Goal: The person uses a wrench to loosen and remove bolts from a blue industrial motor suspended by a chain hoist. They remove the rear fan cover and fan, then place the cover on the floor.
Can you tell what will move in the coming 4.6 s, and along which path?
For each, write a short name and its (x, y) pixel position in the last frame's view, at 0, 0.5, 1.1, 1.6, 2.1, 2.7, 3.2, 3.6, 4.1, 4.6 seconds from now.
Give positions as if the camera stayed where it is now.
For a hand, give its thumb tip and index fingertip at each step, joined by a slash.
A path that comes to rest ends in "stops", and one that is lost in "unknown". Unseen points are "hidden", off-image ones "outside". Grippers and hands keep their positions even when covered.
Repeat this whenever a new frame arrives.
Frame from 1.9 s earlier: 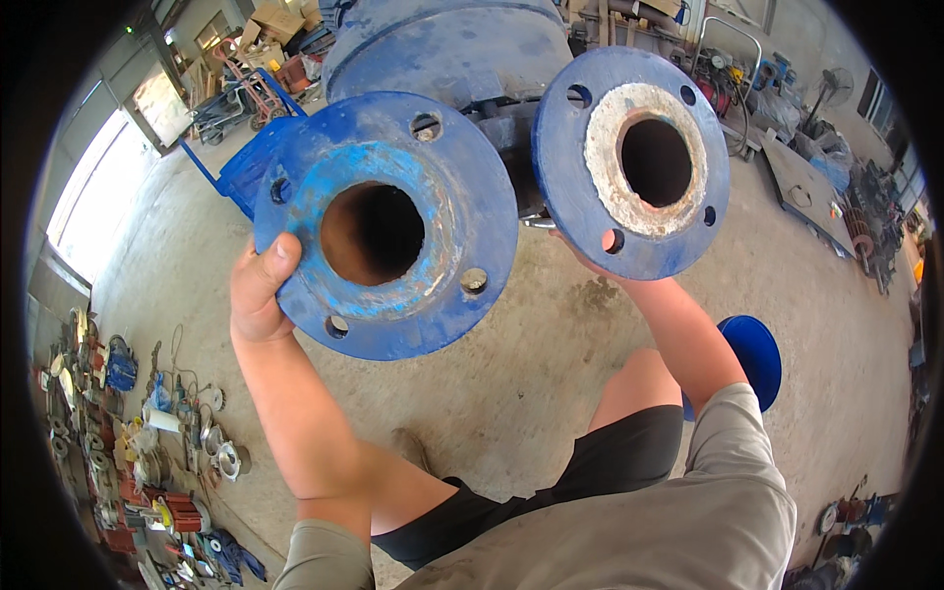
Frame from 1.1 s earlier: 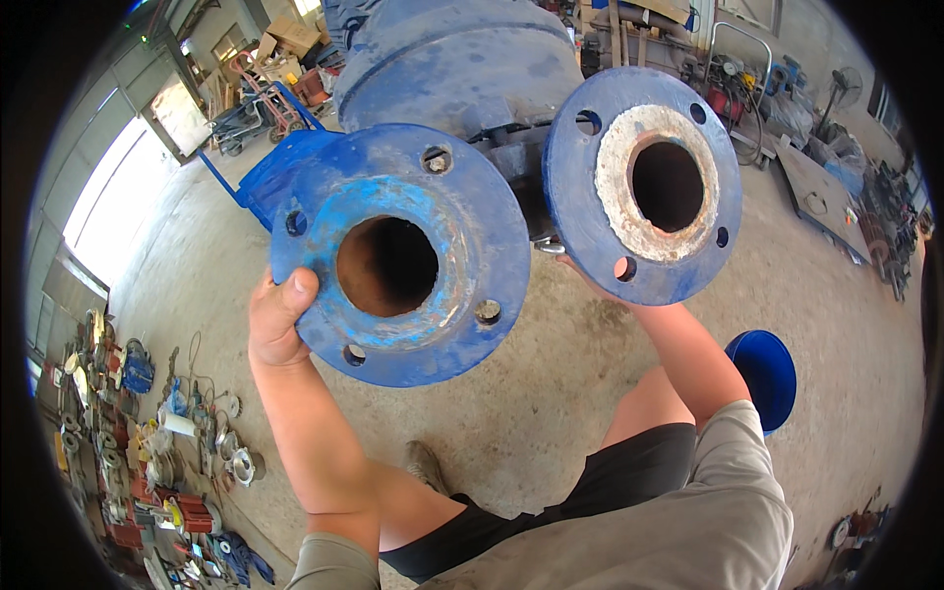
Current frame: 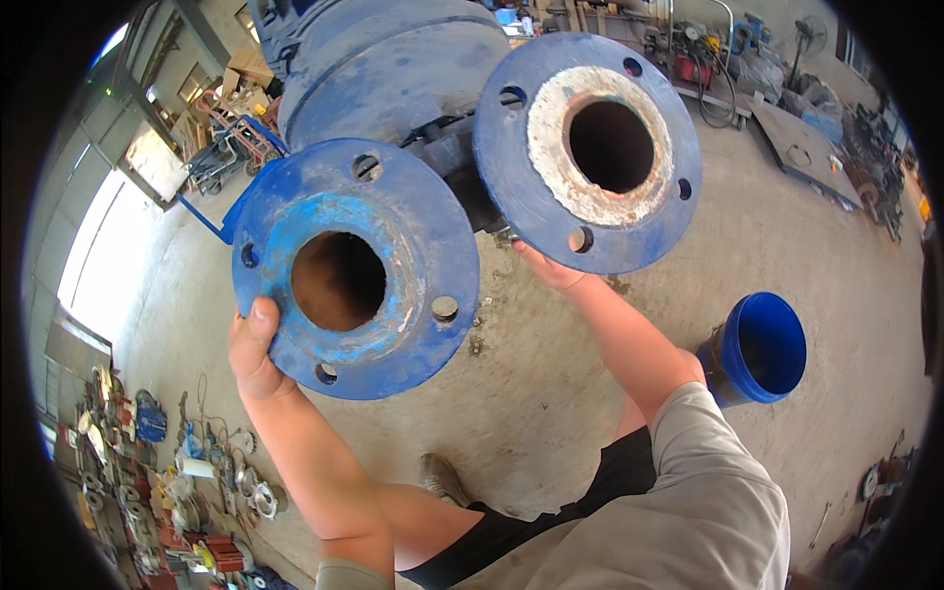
blue motor and pump assembly: (401, 100) (395, 93) (393, 99) (391, 81) (396, 73) (391, 77) (391, 75) (386, 70) (386, 63) (382, 62)
silver adjustable wrench: (509, 236) (484, 303) (511, 232) (510, 237) (511, 249) (496, 250) (491, 275) (518, 257) (521, 259) (513, 258)
left hand: (253, 304)/(273, 252) (250, 298)/(270, 252) (250, 293)/(280, 243) (263, 303)/(286, 247) (262, 305)/(284, 251) (248, 307)/(270, 257) (240, 301)/(268, 252) (252, 315)/(269, 262) (239, 322)/(258, 268) (247, 322)/(264, 273)
right hand: (512, 242)/(517, 223) (519, 264)/(490, 291) (543, 220)/(544, 196) (534, 205)/(540, 189) (516, 248)/(512, 256) (515, 238)/(495, 251) (511, 266)/(493, 302) (532, 257)/(521, 265) (529, 246)/(518, 261) (520, 248)/(509, 253)

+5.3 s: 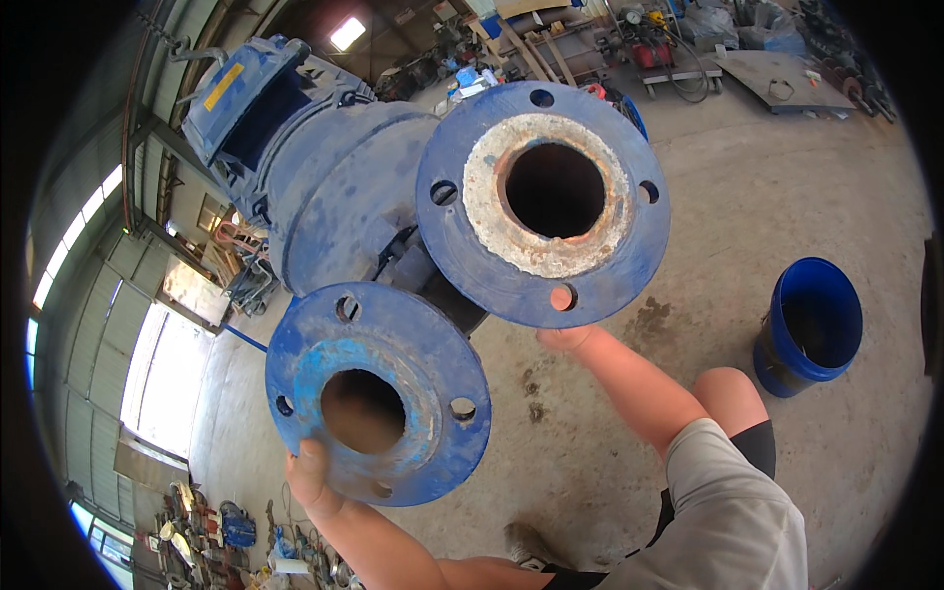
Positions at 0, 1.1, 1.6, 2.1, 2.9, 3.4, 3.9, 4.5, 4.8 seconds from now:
blue motor and pump assembly: (336, 189) (331, 191) (335, 188) (361, 193) (330, 180) (336, 194) (374, 177) stops
silver adjustable wrench: hidden (503, 358) (502, 364) (560, 423) (739, 524) (794, 548) outside outside outside
left hand: (296, 444)/(301, 399) (293, 436)/(303, 390) (292, 425)/(307, 375) (380, 428)/(387, 378) (644, 360)/(642, 391) (657, 384)/(641, 408) outside (344, 559)/(350, 543) (337, 565)/(340, 547)
right hand: (533, 310)/(519, 294) (517, 328)/(508, 366) (516, 329)/(509, 362) (573, 338)/(556, 364) (669, 431)/(659, 443) (782, 563)/(783, 580) outside outside outside

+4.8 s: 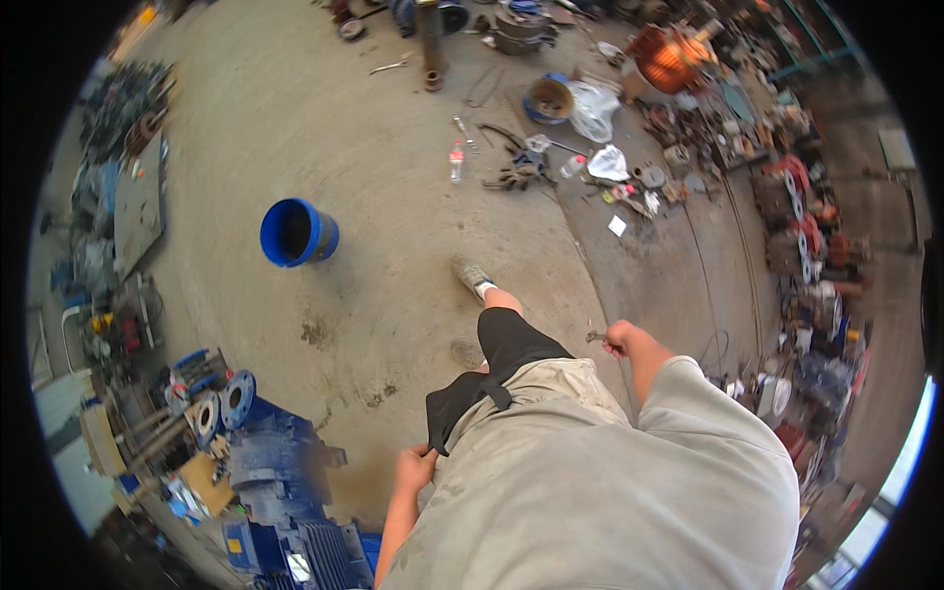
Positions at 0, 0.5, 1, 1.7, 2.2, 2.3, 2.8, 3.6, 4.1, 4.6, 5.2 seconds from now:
blue motor and pump assembly: (273, 494) (273, 494) (273, 494) (273, 494) (273, 494) (273, 494) (273, 494) (273, 494) (299, 530) (306, 508) (300, 509)
silver adjustable wrench: (599, 338) (607, 259) (603, 226) (603, 226) (603, 226) (603, 226) hidden hidden hidden hidden hidden
small silver wrench: hidden (580, 253) (580, 253) (567, 263) (571, 253) (573, 251) (580, 234) (309, 555) (299, 575) (262, 565) (266, 575)
left hand: (436, 450)/(434, 454) (496, 390)/(480, 378) (634, 334)/(634, 326) (618, 336)/(622, 332) (623, 332)/(624, 322) (610, 332)/(605, 324) (454, 458)/(450, 456) outside outside outside outside
right hand: (606, 340)/(603, 345) (628, 270)/(623, 277) (590, 273)/(594, 273) (564, 270)/(569, 269) (649, 347)/(643, 350) (663, 343)/(657, 345) (561, 226)/(550, 224) (319, 550)/(305, 548) (308, 572)/(292, 569) (263, 575)/(260, 571) (270, 584)/(264, 577)

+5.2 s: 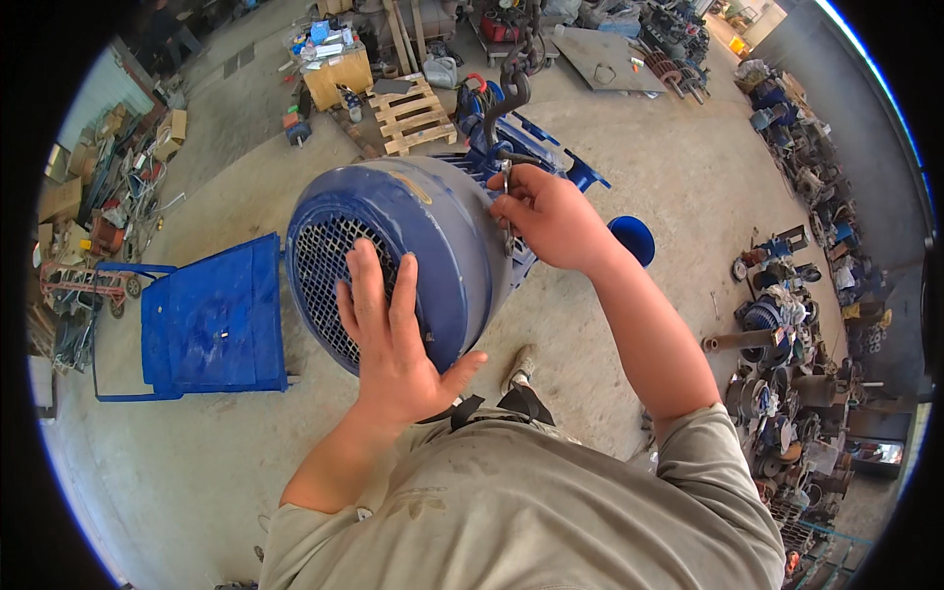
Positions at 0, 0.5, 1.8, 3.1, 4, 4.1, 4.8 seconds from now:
blue motor and pump assembly: (435, 236) (447, 226) (426, 220) (408, 229) (437, 237) (436, 236) (444, 223)
small silver wrench: (506, 199) (506, 177) (555, 219) hidden (555, 240) (558, 239) (562, 236)
left hand: (483, 346)/(414, 255) (492, 327)/(429, 251) (479, 320)/(416, 248) (483, 333)/(413, 262) (399, 341)/(342, 296) (401, 342)/(344, 297) (420, 334)/(377, 297)
right hand: (504, 201)/(499, 190) (516, 198)/(505, 162) (553, 237)/(545, 227) (529, 208)/(532, 198) (520, 248)/(521, 245) stops

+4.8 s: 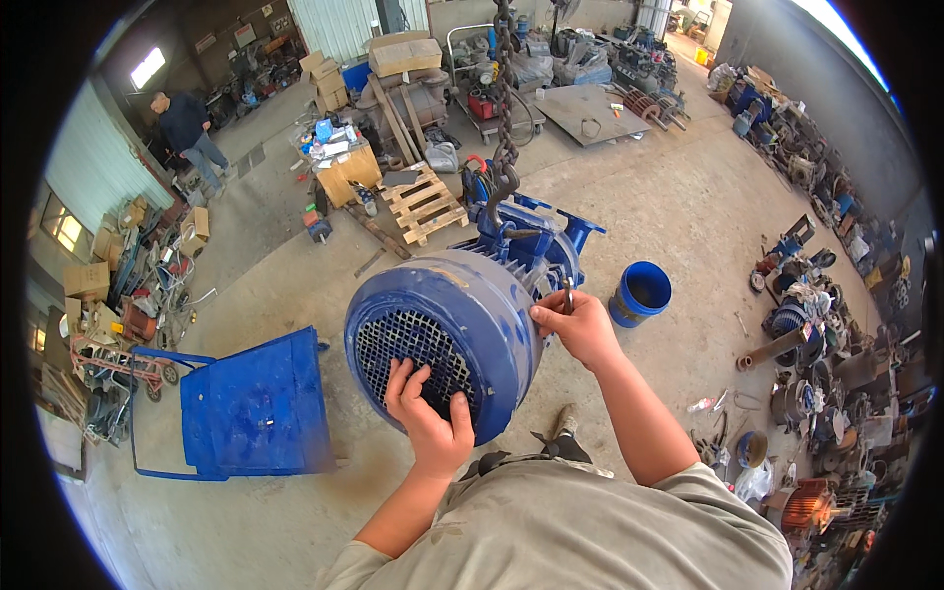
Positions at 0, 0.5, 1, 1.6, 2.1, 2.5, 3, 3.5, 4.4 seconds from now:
blue motor and pump assembly: (469, 302) (466, 301) (462, 301) (460, 304) (464, 299) (467, 311) (473, 316) (487, 305) (517, 303)
small silver wrench: (568, 296) (562, 292) (553, 284) (556, 282) (556, 279) (541, 279) (540, 279) (572, 276) (575, 377)
left hand: (461, 395)/(422, 368) (459, 392)/(421, 368) (461, 390)/(422, 367) (464, 390)/(425, 367) (465, 390)/(425, 369) (462, 391)/(424, 372) (466, 391)/(427, 376) (483, 399)/(441, 383) (523, 429)/(499, 406)
right hand: (535, 313)/(538, 309) (532, 307)/(534, 306) (529, 304)/(534, 304) (534, 308)/(531, 299) (531, 304)/(528, 292) (528, 305)/(528, 303) (531, 306)/(522, 294) (551, 309)/(556, 306) (587, 371)/(563, 392)

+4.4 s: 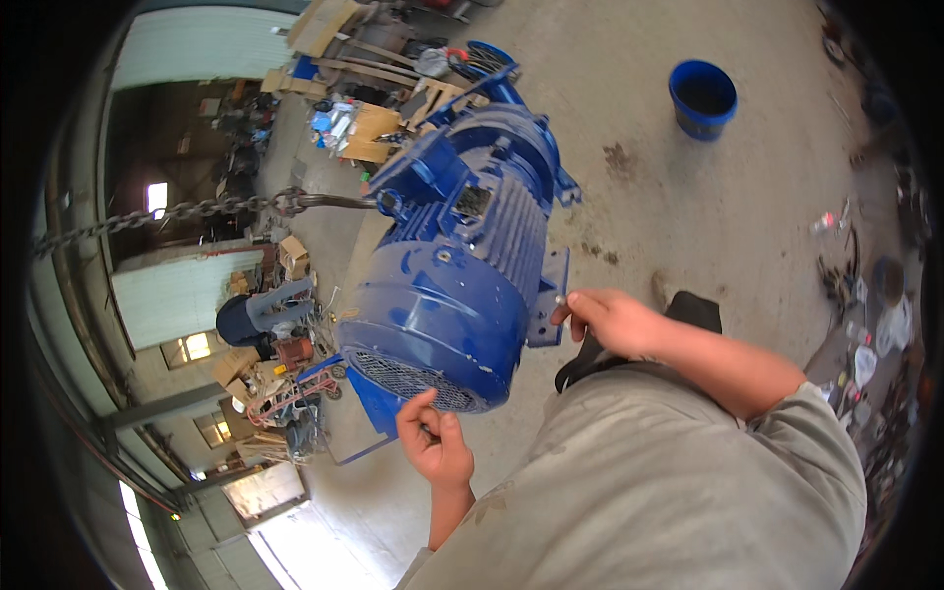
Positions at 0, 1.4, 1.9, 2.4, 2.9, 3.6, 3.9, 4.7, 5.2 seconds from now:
blue motor and pump assembly: (454, 258) (463, 284) (456, 285) (462, 283) (481, 285) (483, 284) (483, 284) (487, 277) (506, 267)
small silver wrench: (562, 304) (537, 332) (539, 323) (546, 323) (550, 311) (574, 312) (570, 292) (561, 322) (595, 285)
left hand: (453, 416)/(435, 395) (392, 295)/(397, 281) (398, 293)/(401, 288) (409, 280)/(401, 279) (404, 275)/(397, 269) (403, 268)/(390, 265) (402, 268)/(395, 273) (412, 272)/(406, 284) (421, 252)/(411, 263)
right hand: (569, 297)/(558, 321) (541, 329)/(535, 335) (547, 319)/(540, 326) (544, 336)/(548, 319) (556, 322)/(542, 327) (582, 328)/(579, 334) (571, 297)/(580, 304) (559, 346)/(558, 354) (613, 305)/(608, 294)

